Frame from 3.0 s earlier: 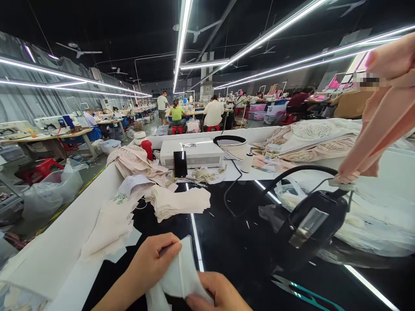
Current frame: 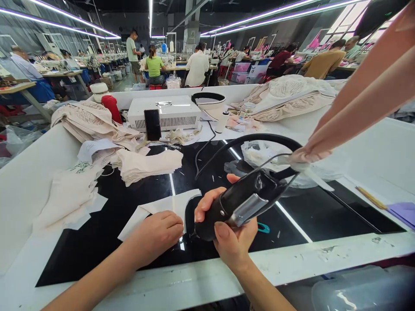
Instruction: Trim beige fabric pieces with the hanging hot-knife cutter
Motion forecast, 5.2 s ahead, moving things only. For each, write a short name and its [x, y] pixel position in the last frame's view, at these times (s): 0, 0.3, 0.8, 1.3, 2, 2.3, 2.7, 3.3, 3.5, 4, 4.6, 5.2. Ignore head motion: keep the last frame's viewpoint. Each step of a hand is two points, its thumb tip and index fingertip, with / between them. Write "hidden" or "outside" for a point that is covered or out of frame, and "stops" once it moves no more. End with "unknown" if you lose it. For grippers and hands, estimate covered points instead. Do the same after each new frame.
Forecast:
black hot-knife cutter: [239, 204] [233, 201] [227, 200] [224, 201] [221, 198] [221, 198] [219, 195] [216, 196] [215, 195] [217, 209] [251, 182] [265, 187]
beige fabric piece: [165, 212] [164, 210] [164, 210] [164, 210] [163, 211] [163, 210] [163, 210] [162, 210] [162, 209] [162, 215] [168, 226] [150, 225]
left hand: [181, 231]/[181, 236] [183, 230]/[183, 234] [178, 231]/[185, 231] [177, 236]/[183, 227] [176, 235]/[182, 226] [176, 234]/[182, 226] [176, 235]/[182, 226] [176, 235]/[182, 226] [176, 234]/[181, 228] [182, 241]/[183, 233] [177, 242]/[181, 240] [195, 236]/[202, 229]
right hand: [217, 218]/[230, 178] [213, 215]/[227, 178] [207, 215]/[222, 178] [204, 215]/[222, 179] [203, 210]/[220, 177] [203, 209]/[220, 176] [202, 206]/[219, 176] [199, 206]/[216, 176] [198, 204]/[215, 177] [203, 213]/[212, 186] [223, 186]/[235, 179] [232, 196]/[242, 181]

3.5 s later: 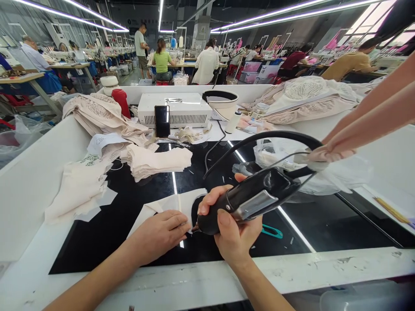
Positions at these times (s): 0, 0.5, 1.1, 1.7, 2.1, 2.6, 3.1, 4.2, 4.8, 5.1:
black hot-knife cutter: [244, 200] [242, 213] [273, 187] [287, 195] [284, 196] [289, 194] [283, 192] [285, 195] [281, 191] [284, 199]
beige fabric piece: [171, 208] [171, 213] [178, 226] [159, 223] stops
left hand: [185, 234]/[190, 228] [191, 242]/[192, 233] [188, 242]/[192, 240] [204, 237]/[212, 231] [198, 234]/[208, 227] [199, 233]/[207, 226] [197, 233]/[207, 225] [201, 236]/[209, 223] stops
right hand: [219, 207]/[237, 180] [224, 216]/[232, 189] [245, 190]/[258, 183] [256, 201]/[266, 186] [253, 200]/[265, 187] [254, 198]/[270, 183] [248, 194]/[267, 185] [250, 197]/[266, 185] [251, 193]/[266, 182] [252, 201]/[268, 182]

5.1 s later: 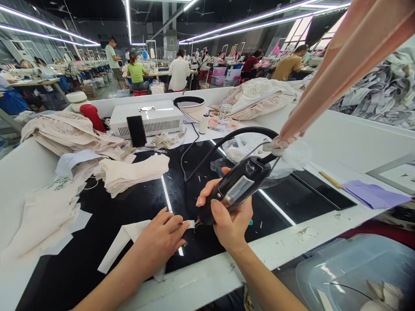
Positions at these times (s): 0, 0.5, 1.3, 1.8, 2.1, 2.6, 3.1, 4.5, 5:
black hot-knife cutter: [233, 188] [235, 193] [236, 196] [219, 186] [224, 186] [231, 188] [224, 193] [223, 197] [231, 197]
left hand: [183, 238]/[189, 222] [176, 235]/[186, 231] [166, 236]/[183, 235] [170, 236]/[183, 234] [171, 236]/[183, 234] [168, 238]/[182, 235] [167, 236]/[182, 234] [165, 242]/[178, 237] [162, 238]/[175, 229]
right hand: [210, 195]/[222, 176] [206, 201]/[222, 186] [210, 202]/[226, 179] [195, 194]/[209, 172] [200, 190]/[214, 170] [206, 194]/[220, 172] [201, 200]/[212, 182] [200, 203]/[213, 182] [206, 202]/[218, 184]

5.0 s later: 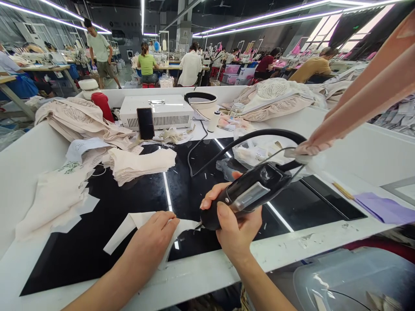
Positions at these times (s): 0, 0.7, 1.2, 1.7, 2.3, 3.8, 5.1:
black hot-knife cutter: [244, 194] [250, 210] [224, 191] [211, 187] [202, 184] [238, 211] [223, 196]
beige fabric piece: [144, 223] [148, 224] [148, 224] [147, 222] [147, 222] [158, 224] [164, 220]
left hand: [165, 229]/[179, 222] [159, 236]/[178, 229] [173, 242]/[178, 229] [175, 241]/[178, 228] [175, 241]/[178, 228] [181, 253]/[184, 253] [166, 242]/[181, 239]
right hand: [217, 198]/[231, 181] [219, 214]/[239, 187] [200, 199]/[213, 178] [186, 194]/[202, 174] [179, 191]/[193, 174] [208, 226]/[222, 190] [196, 205]/[212, 178]

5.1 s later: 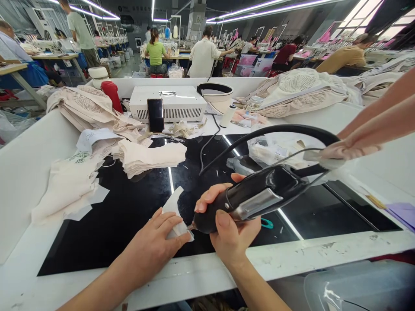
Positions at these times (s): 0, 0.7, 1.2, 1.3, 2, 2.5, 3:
black hot-knife cutter: [248, 199] [239, 196] [253, 209] [253, 209] [254, 204] [239, 191] [234, 190]
beige fabric piece: [173, 216] [176, 223] [171, 248] [171, 248] [176, 237] [177, 235] [174, 244]
left hand: [175, 238]/[190, 236] [182, 255]/[194, 240] [172, 227]/[179, 227] [171, 227]/[180, 225] [175, 254]/[185, 233] [176, 253]/[185, 232] [176, 234]/[177, 222]
right hand: [216, 206]/[234, 178] [211, 203]/[226, 179] [220, 218]/[237, 185] [221, 219]/[237, 186] [220, 212]/[238, 181] [209, 200]/[225, 177] [204, 196]/[221, 178]

